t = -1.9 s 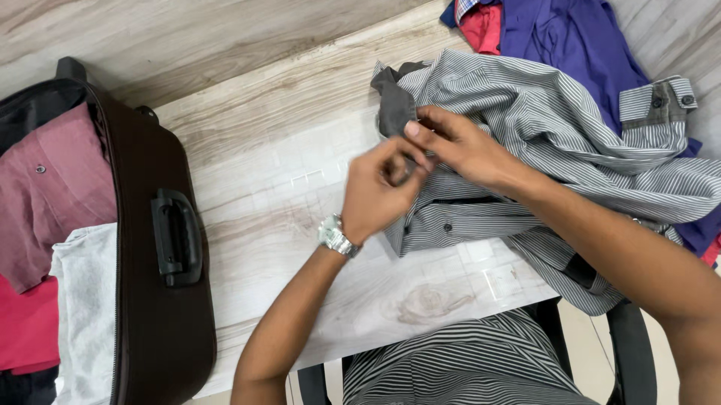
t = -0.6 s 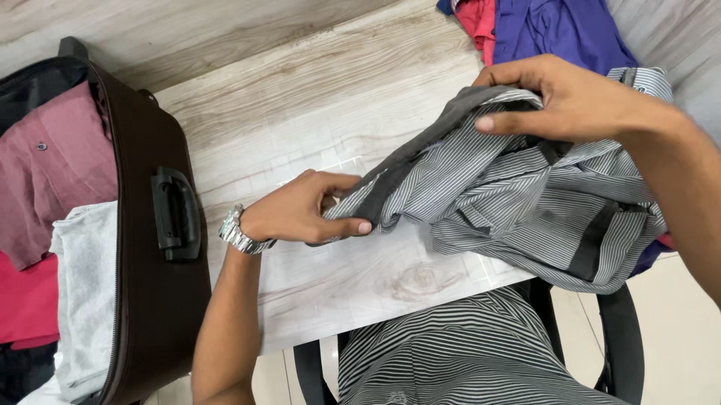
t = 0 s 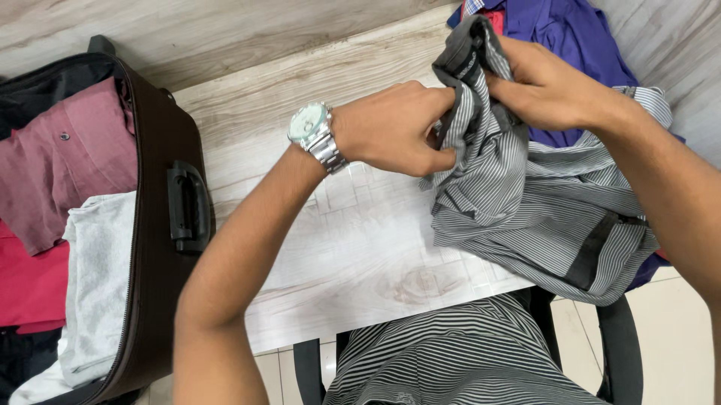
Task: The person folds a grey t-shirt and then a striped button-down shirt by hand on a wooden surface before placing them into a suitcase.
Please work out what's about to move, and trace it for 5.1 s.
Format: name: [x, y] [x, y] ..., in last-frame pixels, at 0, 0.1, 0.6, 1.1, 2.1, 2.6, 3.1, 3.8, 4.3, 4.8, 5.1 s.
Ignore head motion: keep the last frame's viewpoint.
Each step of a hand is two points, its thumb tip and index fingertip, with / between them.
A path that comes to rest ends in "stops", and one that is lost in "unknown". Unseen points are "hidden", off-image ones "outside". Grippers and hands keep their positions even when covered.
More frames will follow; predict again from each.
grey striped button-down shirt: [530, 186] [530, 184] [510, 172] [455, 208] [384, 78] [354, 172] [387, 178] [383, 193] [383, 195] [384, 188] [399, 198]
left hand: [442, 153]/[434, 129] [432, 147]/[452, 109] [344, 137]/[342, 140] [295, 246]/[333, 196] outside/[167, 21] [247, 88]/[239, 70] [309, 47]/[286, 33] [272, 76]/[264, 87] [266, 79]/[255, 83] [282, 19]/[268, 36] [375, 71]/[369, 66]
right hand: [477, 77]/[461, 63] [485, 50]/[471, 42] [490, 134]/[493, 114] [513, 153]/[481, 136] unknown

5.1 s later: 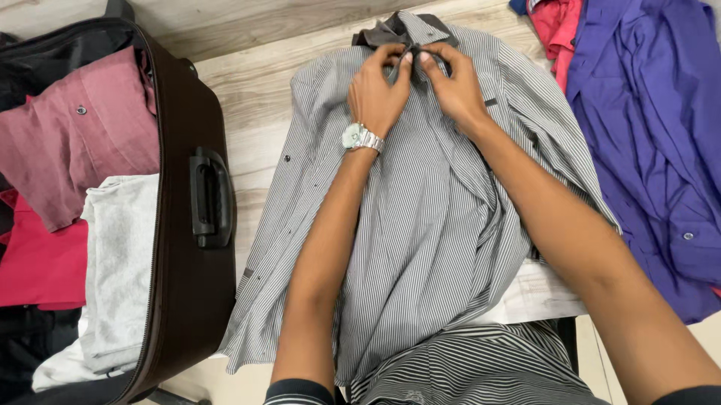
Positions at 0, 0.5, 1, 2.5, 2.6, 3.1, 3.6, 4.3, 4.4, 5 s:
left hand: [405, 55]/[399, 49] [415, 70]/[406, 65] [404, 71]/[392, 65] [410, 70]/[414, 59] [410, 71]/[413, 60] [409, 70]/[412, 58] [410, 70]/[408, 62] [408, 65]/[405, 56] [409, 66]/[403, 55] [410, 68]/[411, 52]
right hand: [423, 55]/[421, 48] [426, 61]/[422, 59] [415, 71]/[416, 64] [416, 71]/[423, 60] [416, 72]/[423, 59] [418, 76]/[422, 59] [424, 76]/[421, 61] [421, 76]/[417, 59] [420, 75]/[417, 59] [426, 70]/[421, 59]

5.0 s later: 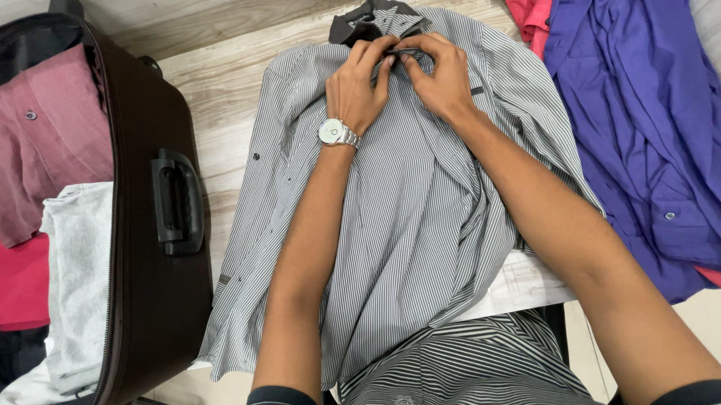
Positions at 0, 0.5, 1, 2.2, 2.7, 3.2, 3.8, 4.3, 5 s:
left hand: [389, 56]/[390, 39] [361, 41]/[355, 38] [347, 99]/[332, 79] [394, 102]/[392, 86] [394, 89]/[387, 88] [394, 88]/[398, 80] [395, 85]/[390, 74] [389, 87]/[389, 72] [396, 92]/[392, 75]
right hand: [407, 57]/[401, 46] [395, 75]/[397, 52] [402, 69]/[406, 74] [412, 81]/[417, 71] [413, 86]/[417, 71] [416, 75]/[413, 67] [408, 80]/[412, 73] [407, 85]/[409, 74] [404, 85]/[406, 75]

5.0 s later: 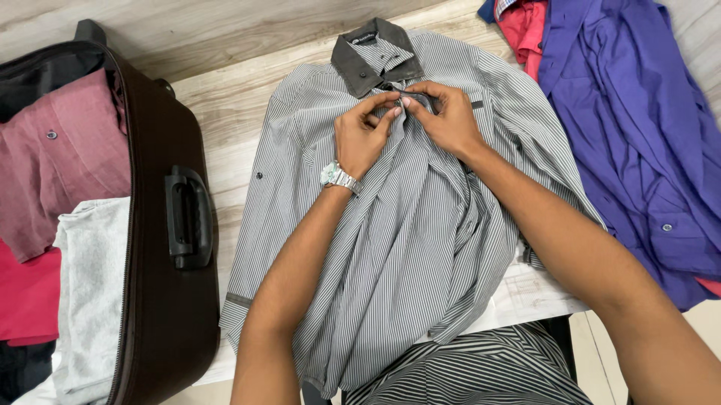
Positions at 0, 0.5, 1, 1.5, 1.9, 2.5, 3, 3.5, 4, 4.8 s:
left hand: [398, 109]/[394, 93] [397, 110]/[393, 97] [392, 110]/[385, 95] [394, 110]/[387, 94] [394, 112]/[391, 91] [391, 110]/[385, 102] [389, 109]/[384, 101] [379, 104]/[380, 94] [376, 105]/[365, 92] [380, 82]/[384, 68]
right hand: [406, 103]/[408, 93] [402, 104]/[405, 88] [405, 104]/[405, 92] [407, 105]/[404, 95] [405, 108]/[405, 99] [403, 114]/[401, 100] [405, 115]/[400, 100] [403, 117]/[399, 97] [413, 121]/[421, 125] [442, 156]/[444, 114]

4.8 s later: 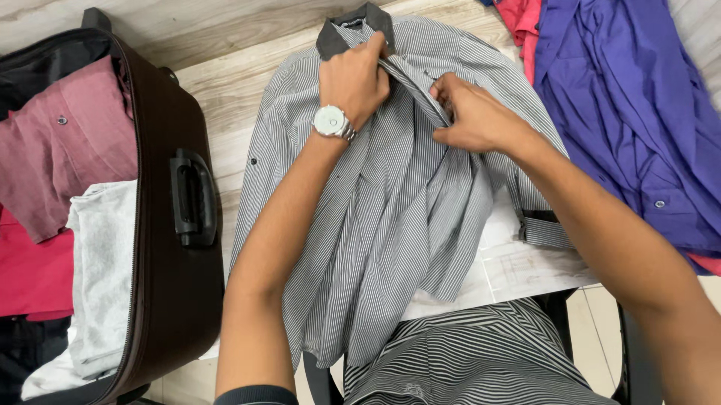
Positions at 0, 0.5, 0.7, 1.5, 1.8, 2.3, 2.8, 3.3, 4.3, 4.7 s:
grey striped button-down shirt: [397, 180] [410, 180] stops
left hand: [376, 66]/[380, 51] [373, 60]/[378, 44] [385, 87]/[390, 38] [393, 163]/[391, 150] [378, 146]/[374, 134] [387, 140]/[383, 136] [400, 122]/[395, 116] [399, 123]/[389, 104] [397, 114]/[394, 103] [386, 113]/[394, 99]
right hand: [437, 138]/[439, 96] [548, 187]/[525, 165] [529, 190]/[520, 155] [423, 116]/[427, 110] [426, 112]/[427, 110] [417, 113]/[418, 105] [415, 117]/[413, 103] [415, 121]/[411, 110] [412, 127]/[411, 112] [410, 133]/[413, 118]

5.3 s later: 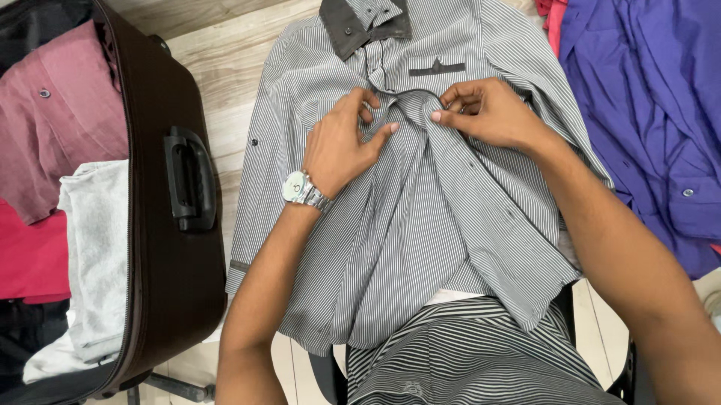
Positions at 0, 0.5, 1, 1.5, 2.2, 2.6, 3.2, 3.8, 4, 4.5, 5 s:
left hand: [394, 133]/[372, 107] [363, 127]/[365, 112] [414, 127]/[415, 109] [412, 132]/[413, 110] [418, 123]/[411, 100] [418, 122]/[411, 114] [417, 124]/[410, 118] [415, 122]/[419, 95] [412, 120]/[409, 102] [403, 120]/[408, 109] [402, 114]/[402, 105]
right hand: [434, 118]/[443, 116] [440, 96]/[446, 106] [425, 110]/[430, 106] [424, 121]/[431, 112] [429, 124]/[427, 112] [428, 123]/[427, 109] stops

